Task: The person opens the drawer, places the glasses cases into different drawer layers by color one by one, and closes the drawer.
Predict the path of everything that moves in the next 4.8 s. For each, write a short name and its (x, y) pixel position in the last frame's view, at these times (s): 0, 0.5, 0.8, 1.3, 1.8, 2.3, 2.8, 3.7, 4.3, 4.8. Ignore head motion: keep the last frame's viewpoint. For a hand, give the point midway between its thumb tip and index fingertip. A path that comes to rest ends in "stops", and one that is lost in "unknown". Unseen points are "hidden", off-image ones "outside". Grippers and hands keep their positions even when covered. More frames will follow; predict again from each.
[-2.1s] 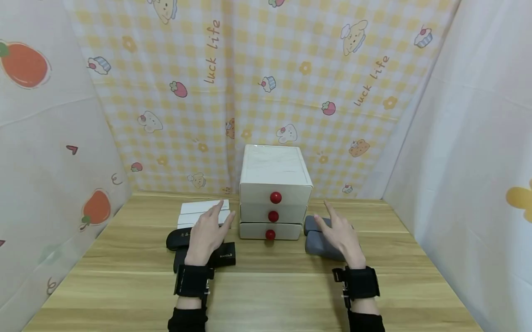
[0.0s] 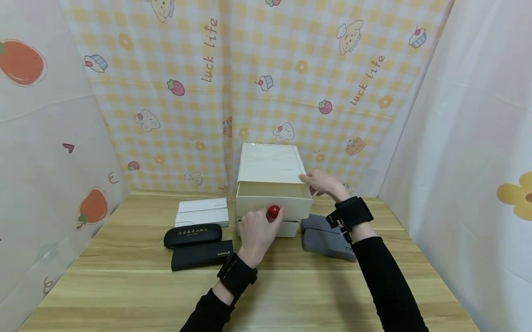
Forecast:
cream drawer with red knob: (274, 208) (275, 222) (275, 233) (274, 241) stops
black rectangular glasses case: (202, 255) (202, 255) (202, 255) (202, 255) (202, 255) (203, 255) (203, 256) (194, 230) (209, 188) (249, 182)
left hand: (273, 220) (274, 237) (273, 248) (273, 260) (250, 270) (212, 255) (212, 258) (200, 230) (215, 190) (261, 187)

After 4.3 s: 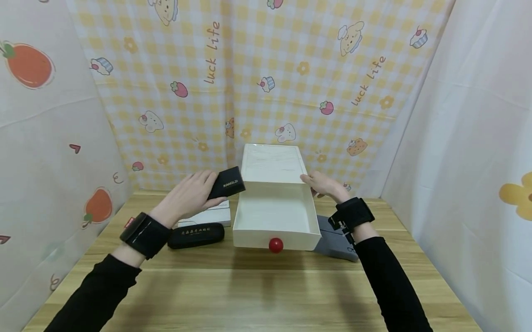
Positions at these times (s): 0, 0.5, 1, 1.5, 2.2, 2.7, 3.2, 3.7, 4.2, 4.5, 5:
black rectangular glasses case: (211, 187) (251, 182) (272, 197) (274, 199) (270, 194) stops
left hand: (217, 190) (262, 186) (283, 204) (285, 207) (281, 196) (276, 197) (243, 191) (222, 199) (202, 230) (203, 236) (204, 237)

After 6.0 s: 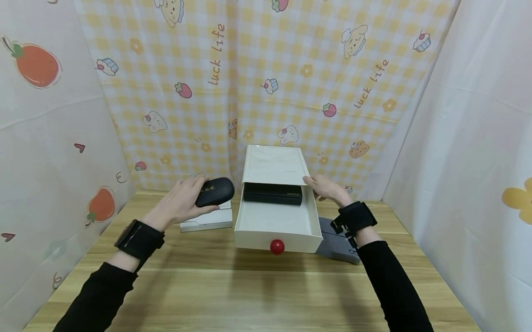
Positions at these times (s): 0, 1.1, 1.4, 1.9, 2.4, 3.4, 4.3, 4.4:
cream drawer with red knob: (277, 243) (277, 243) (277, 243) (277, 243) (277, 243) (278, 237) (279, 209) (279, 206)
black oval glasses case with gold lettering: (202, 196) (269, 205) (272, 213) (272, 214) (272, 216) (270, 198) stops
left hand: (210, 195) (281, 210) (285, 217) (284, 217) (284, 220) (281, 239) (280, 211) (280, 207)

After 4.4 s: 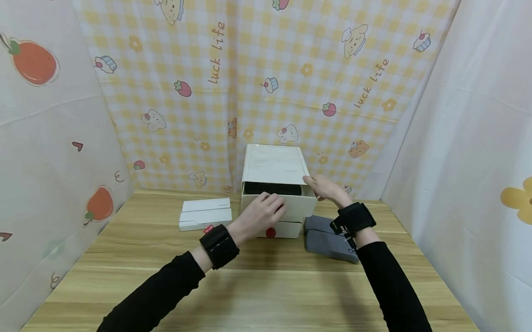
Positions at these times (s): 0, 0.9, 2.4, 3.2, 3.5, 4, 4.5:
cream drawer with red knob: (278, 206) (277, 194) stops
cream drawer with red knob: hidden hidden (274, 212) (274, 234) (275, 249) (275, 262) (275, 262)
left hand: (280, 207) (277, 196) (270, 213) (275, 237) (273, 249) (272, 266) (263, 250)

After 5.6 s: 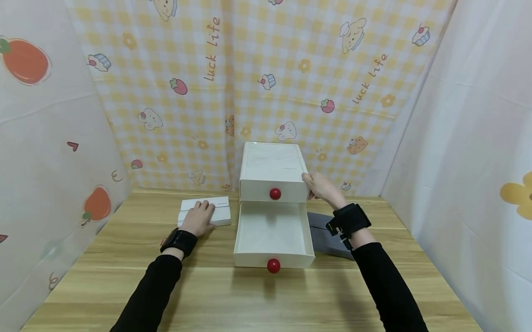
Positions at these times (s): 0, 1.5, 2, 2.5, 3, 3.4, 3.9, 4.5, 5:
white rectangular glasses case: (205, 217) (207, 216) (229, 210) (263, 213) (276, 219) (272, 218) (270, 215) stops
left hand: (211, 219) (215, 215) (237, 213) (274, 219) (288, 230) (281, 224) (276, 222) (271, 216) (231, 200)

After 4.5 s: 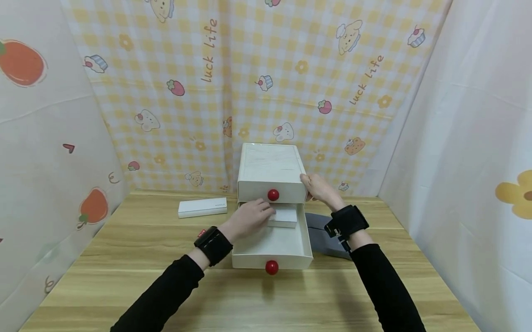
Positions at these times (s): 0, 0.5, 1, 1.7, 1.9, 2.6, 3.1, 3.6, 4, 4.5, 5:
white rectangular glasses case: (203, 207) (203, 207) (204, 207) (206, 211) (207, 213) (206, 208) (211, 210) (228, 218) (250, 225) (267, 228) (273, 239)
left hand: (269, 217) (229, 201) (204, 206) (208, 212) (208, 214) (208, 208) (212, 213) (231, 219) (253, 228) (271, 234) (277, 243)

